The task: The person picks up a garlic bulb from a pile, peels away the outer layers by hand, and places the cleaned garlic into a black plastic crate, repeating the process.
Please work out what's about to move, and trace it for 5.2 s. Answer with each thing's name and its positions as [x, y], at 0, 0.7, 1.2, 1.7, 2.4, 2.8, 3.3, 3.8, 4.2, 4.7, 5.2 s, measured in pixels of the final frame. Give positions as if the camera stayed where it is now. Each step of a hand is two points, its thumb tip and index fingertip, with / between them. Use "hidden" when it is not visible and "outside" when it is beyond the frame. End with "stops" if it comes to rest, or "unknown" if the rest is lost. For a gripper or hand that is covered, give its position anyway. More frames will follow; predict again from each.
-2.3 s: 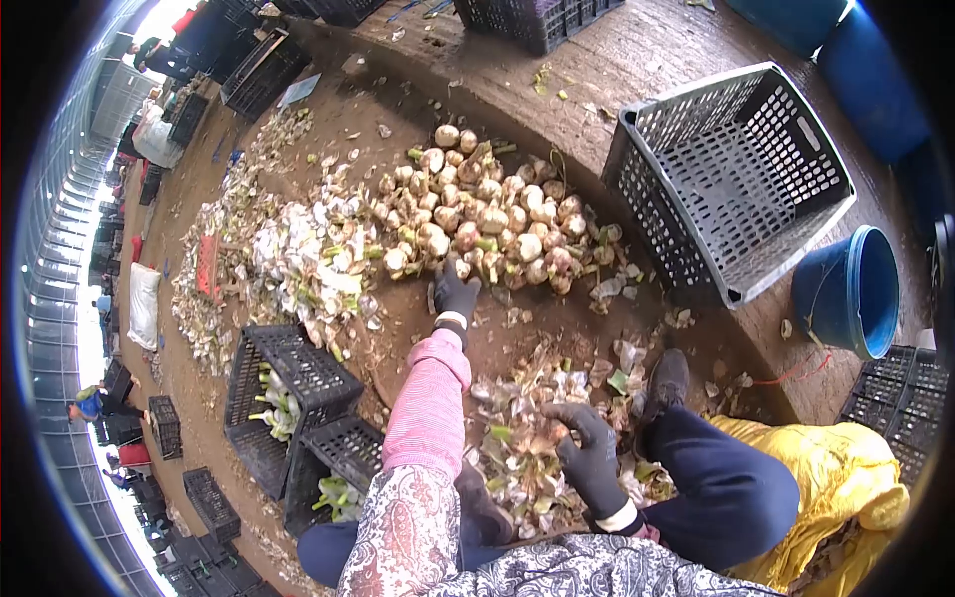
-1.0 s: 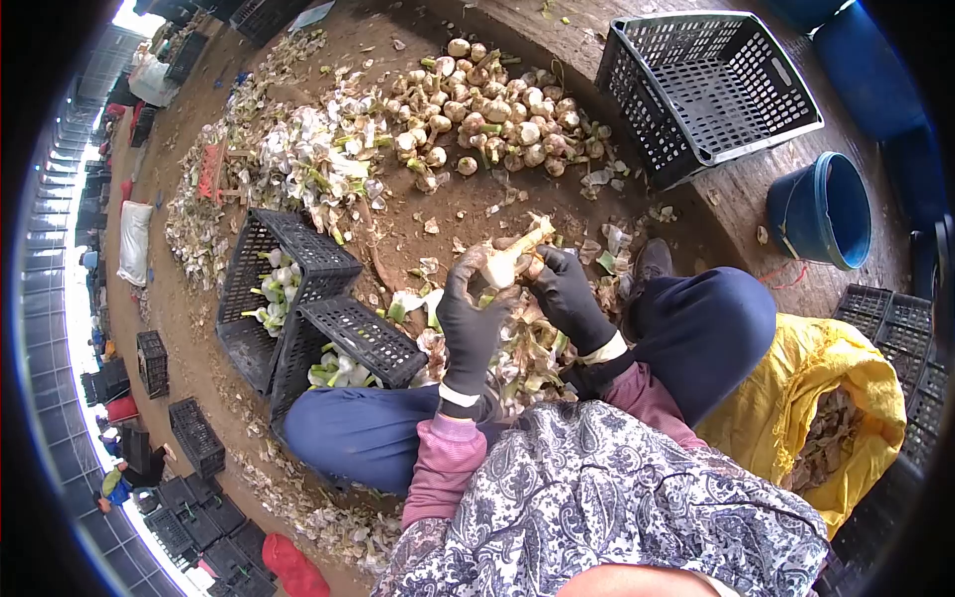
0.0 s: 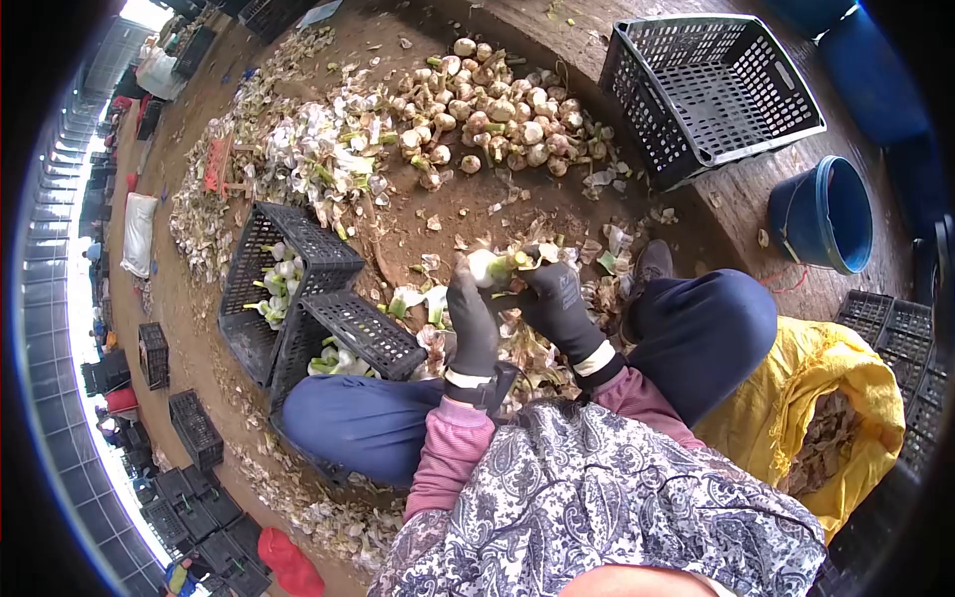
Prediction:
garlic bulb with long stem: [486, 267] [482, 279] [512, 263] [513, 261] [537, 235] [485, 253] [261, 225] hidden hidden hidden hidden
garlic bulb with short stem: [430, 178] [430, 178] [430, 178] [430, 178] [430, 178] [430, 178] [430, 178] [429, 170] [505, 250] [496, 260] [506, 262]
left hand: [461, 266]/[483, 252] [455, 274]/[482, 261] [498, 272]/[495, 250] [501, 271]/[499, 248] [503, 286]/[487, 252] [468, 258]/[481, 247] [325, 217]/[331, 200] [434, 170]/[422, 162] [513, 248]/[497, 230] [508, 282]/[476, 241] [511, 291]/[489, 249]
right hand: [511, 290]/[507, 272] [508, 315]/[499, 251] [514, 291]/[512, 239] [517, 287]/[515, 237] [537, 255]/[534, 222] [526, 264]/[527, 229] [527, 264]/[524, 253] [532, 252]/[531, 244] [520, 272]/[517, 245] [527, 260]/[516, 256] [523, 261]/[515, 265]

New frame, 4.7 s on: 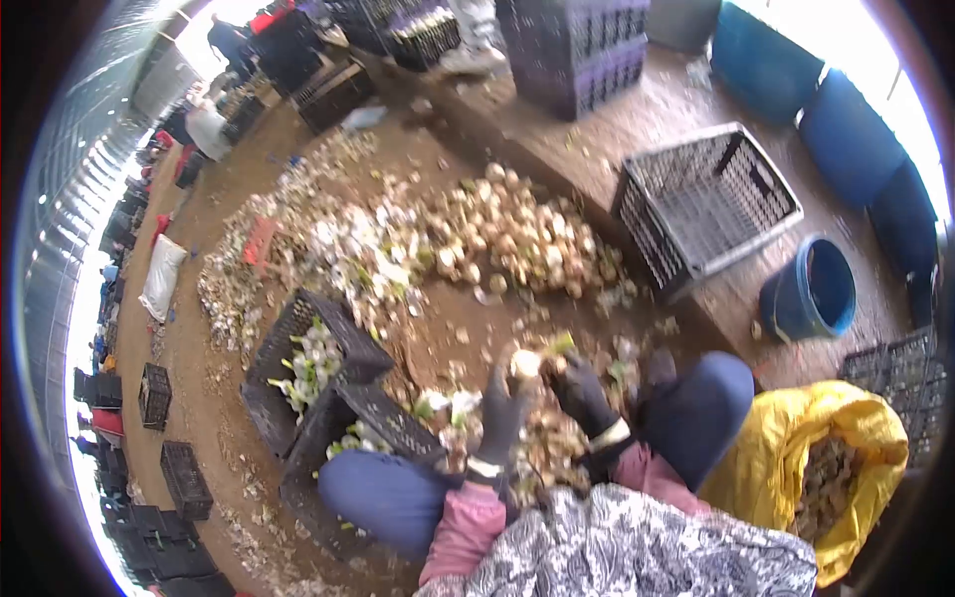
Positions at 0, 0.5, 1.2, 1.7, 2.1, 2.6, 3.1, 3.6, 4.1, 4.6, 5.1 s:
garlic bulb with short stem: [525, 364] [535, 365] [524, 376] [537, 402] [532, 374] [544, 355] [542, 355] [557, 343] [504, 355] hidden hidden
garlic bulb with short stem: [497, 282] [497, 282] [497, 282] [497, 282] [497, 282] [497, 282] [497, 282] [497, 282] [497, 282] [497, 282] [514, 301]
left hand: [537, 381]/[511, 348] [538, 388]/[522, 353] [501, 369]/[526, 369] [520, 386]/[549, 368] [521, 384]/[518, 357] [539, 370]/[529, 351] [530, 360]/[526, 351] [539, 379]/[527, 349] [479, 355]/[499, 348] [488, 283]/[484, 277] [507, 296]/[507, 293]
right hand: [552, 363]/[542, 361] [550, 363]/[542, 367] [548, 388]/[536, 372] [580, 350]/[577, 350] [533, 401]/[528, 362] [538, 380]/[547, 334] [536, 375]/[544, 333] [557, 356]/[560, 331] [562, 363]/[556, 345] [552, 371]/[547, 354] [560, 368]/[544, 352]

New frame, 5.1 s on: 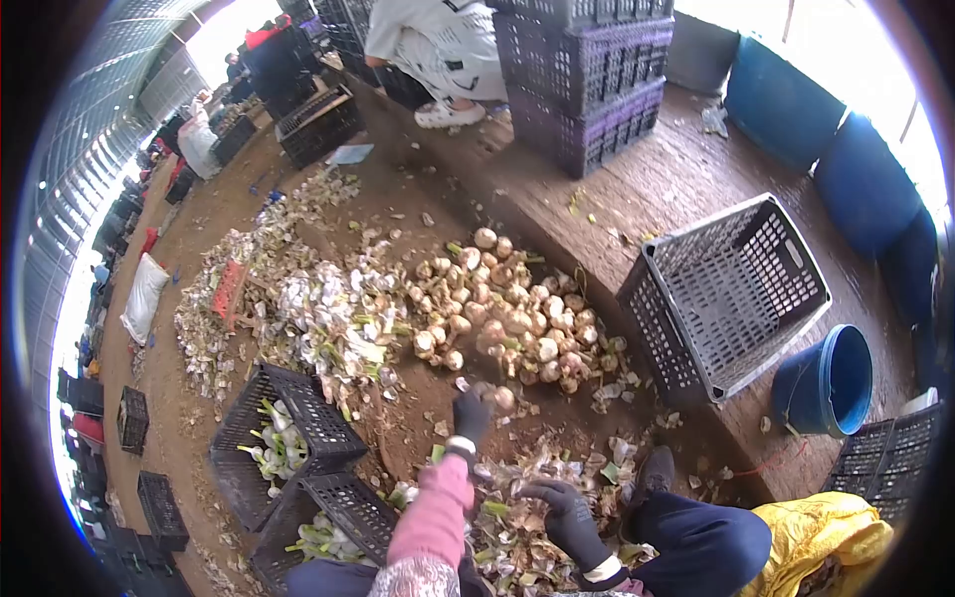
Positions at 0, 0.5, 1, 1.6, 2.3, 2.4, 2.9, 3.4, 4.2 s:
garlic bulb with short stem: [500, 398] [517, 504] [505, 542] [511, 572] [485, 596] [502, 579] [534, 567] [547, 561] [543, 564]
left hand: [492, 397]/[492, 391] [521, 519]/[505, 496] [508, 561]/[503, 532] outside/[490, 572] outside/[487, 591] [464, 593]/[500, 583] [509, 565]/[515, 540] [518, 583]/[527, 574] [531, 577]/[524, 573]
right hand: [548, 507]/[530, 491] [519, 524]/[515, 503] [518, 564]/[513, 547] [535, 582]/[529, 574] outside [533, 579]/[527, 569] outside/[534, 580] [540, 595]/[546, 559] [542, 587]/[553, 563]

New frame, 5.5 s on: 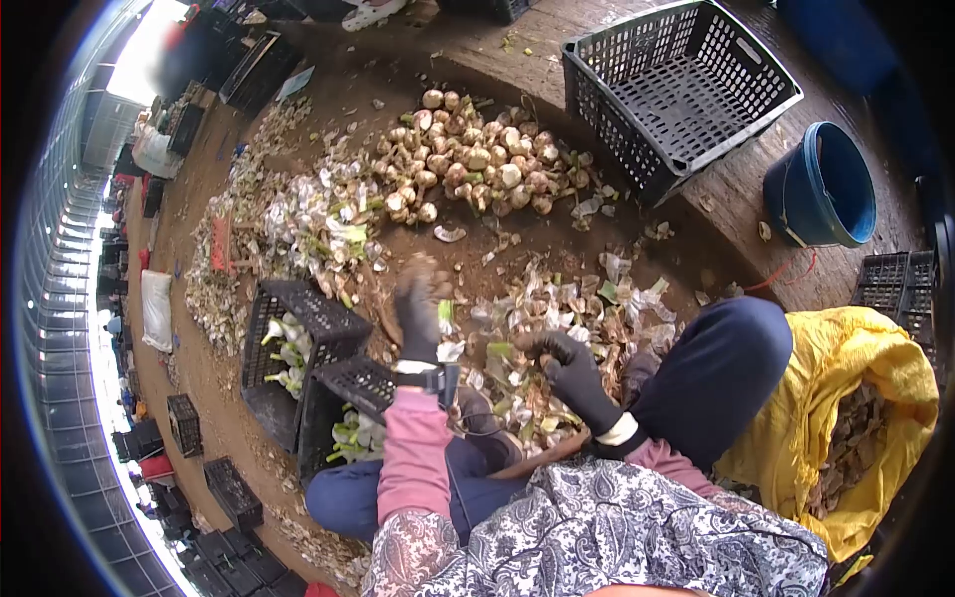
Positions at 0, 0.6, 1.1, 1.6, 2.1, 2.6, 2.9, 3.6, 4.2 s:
small pinkish garlic bulb: hidden [528, 197] [518, 348] [478, 375] [482, 386] [488, 385] [484, 386] [481, 416] [500, 381]
left hand: [424, 269]/[424, 254] [521, 207]/[521, 197] [517, 351]/[514, 328] [485, 388]/[464, 354] [502, 403]/[463, 376] [510, 402]/[474, 373] [471, 392]/[475, 371] [438, 401]/[491, 408] [481, 396]/[472, 377]
right hand: [550, 363]/[526, 346] [529, 351]/[539, 310] [529, 363]/[528, 320] [512, 380]/[504, 349] [504, 382]/[493, 371] [510, 378]/[500, 364] [511, 384]/[507, 378] [554, 346]/[548, 335] [500, 399]/[498, 366]

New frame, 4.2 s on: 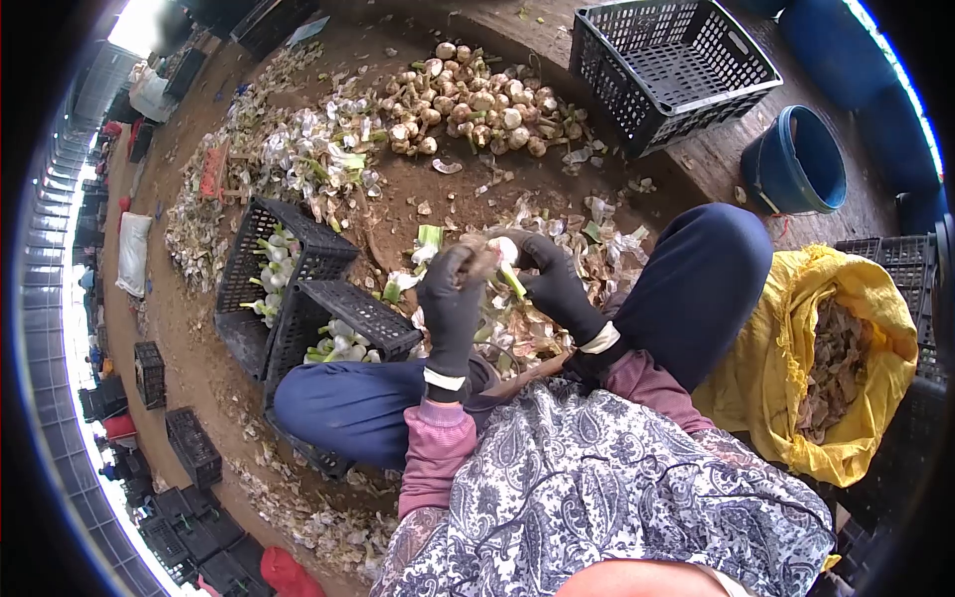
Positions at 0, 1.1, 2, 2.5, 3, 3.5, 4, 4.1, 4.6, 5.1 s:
small pinkish garlic bulb: [503, 252] [499, 247] [317, 171] hidden hidden hidden hidden hidden hidden hidden
large pale garlic bulb: hidden hidden hidden [517, 129] [527, 195] [510, 241] [495, 244] [505, 247] stops
left hand: [485, 260]/[478, 242] [513, 260]/[483, 219] [417, 143]/[421, 140] [520, 132]/[511, 107] [516, 199]/[521, 182] [522, 263]/[503, 216] [514, 269]/[485, 226] [519, 271]/[487, 226] [524, 275]/[487, 229] [521, 276]/[489, 234]
right hand: [499, 276]/[500, 242] [507, 268]/[503, 226] [541, 226]/[535, 216] [552, 215]/[545, 208] [560, 213]/[547, 208] [531, 234]/[516, 235] [531, 244]/[519, 235] [525, 244]/[513, 236] [534, 246]/[525, 234] [527, 246]/[515, 243]

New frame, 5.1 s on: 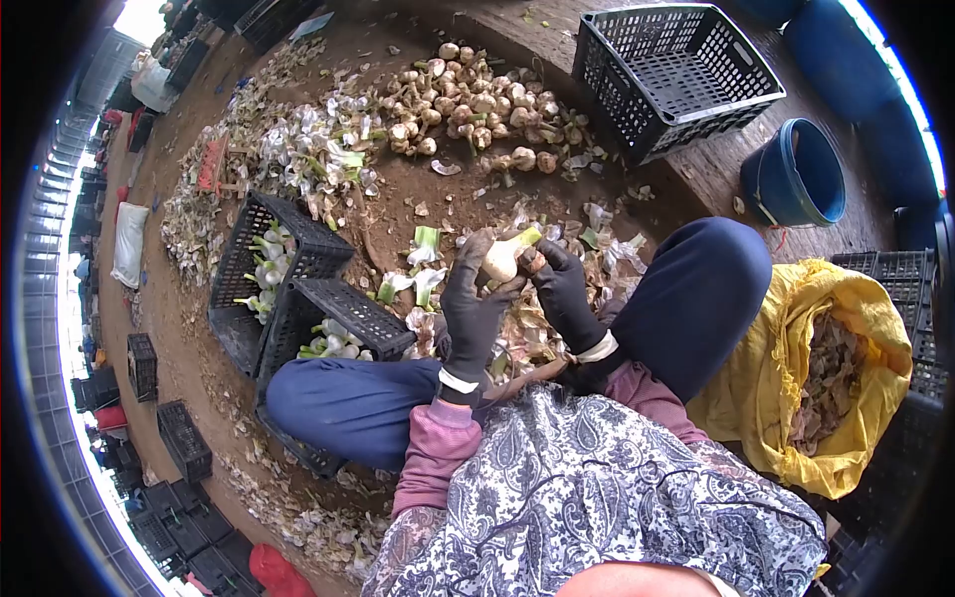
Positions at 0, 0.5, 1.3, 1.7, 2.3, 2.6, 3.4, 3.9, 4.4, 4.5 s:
large pale garlic bulb: [501, 260] [479, 262] [495, 277] [501, 268] [503, 265] [520, 247] [468, 254] [466, 264] [252, 239] [277, 225]
left hand: [518, 283]/[487, 239] [456, 262]/[480, 250] [480, 277]/[473, 252] [488, 283]/[481, 266] [486, 270]/[480, 264] [493, 272]/[497, 270] [452, 265]/[453, 245] [434, 267]/[453, 248] [347, 200]/[363, 186] [442, 174]/[447, 168]
right hand: [525, 253]/[513, 249] [509, 282]/[499, 264] [499, 309]/[491, 256] [514, 287]/[498, 246] [510, 292]/[500, 240] [525, 262]/[522, 226] [501, 293]/[495, 248] [536, 253]/[536, 235] [525, 260]/[514, 238] [529, 257]/[520, 232]

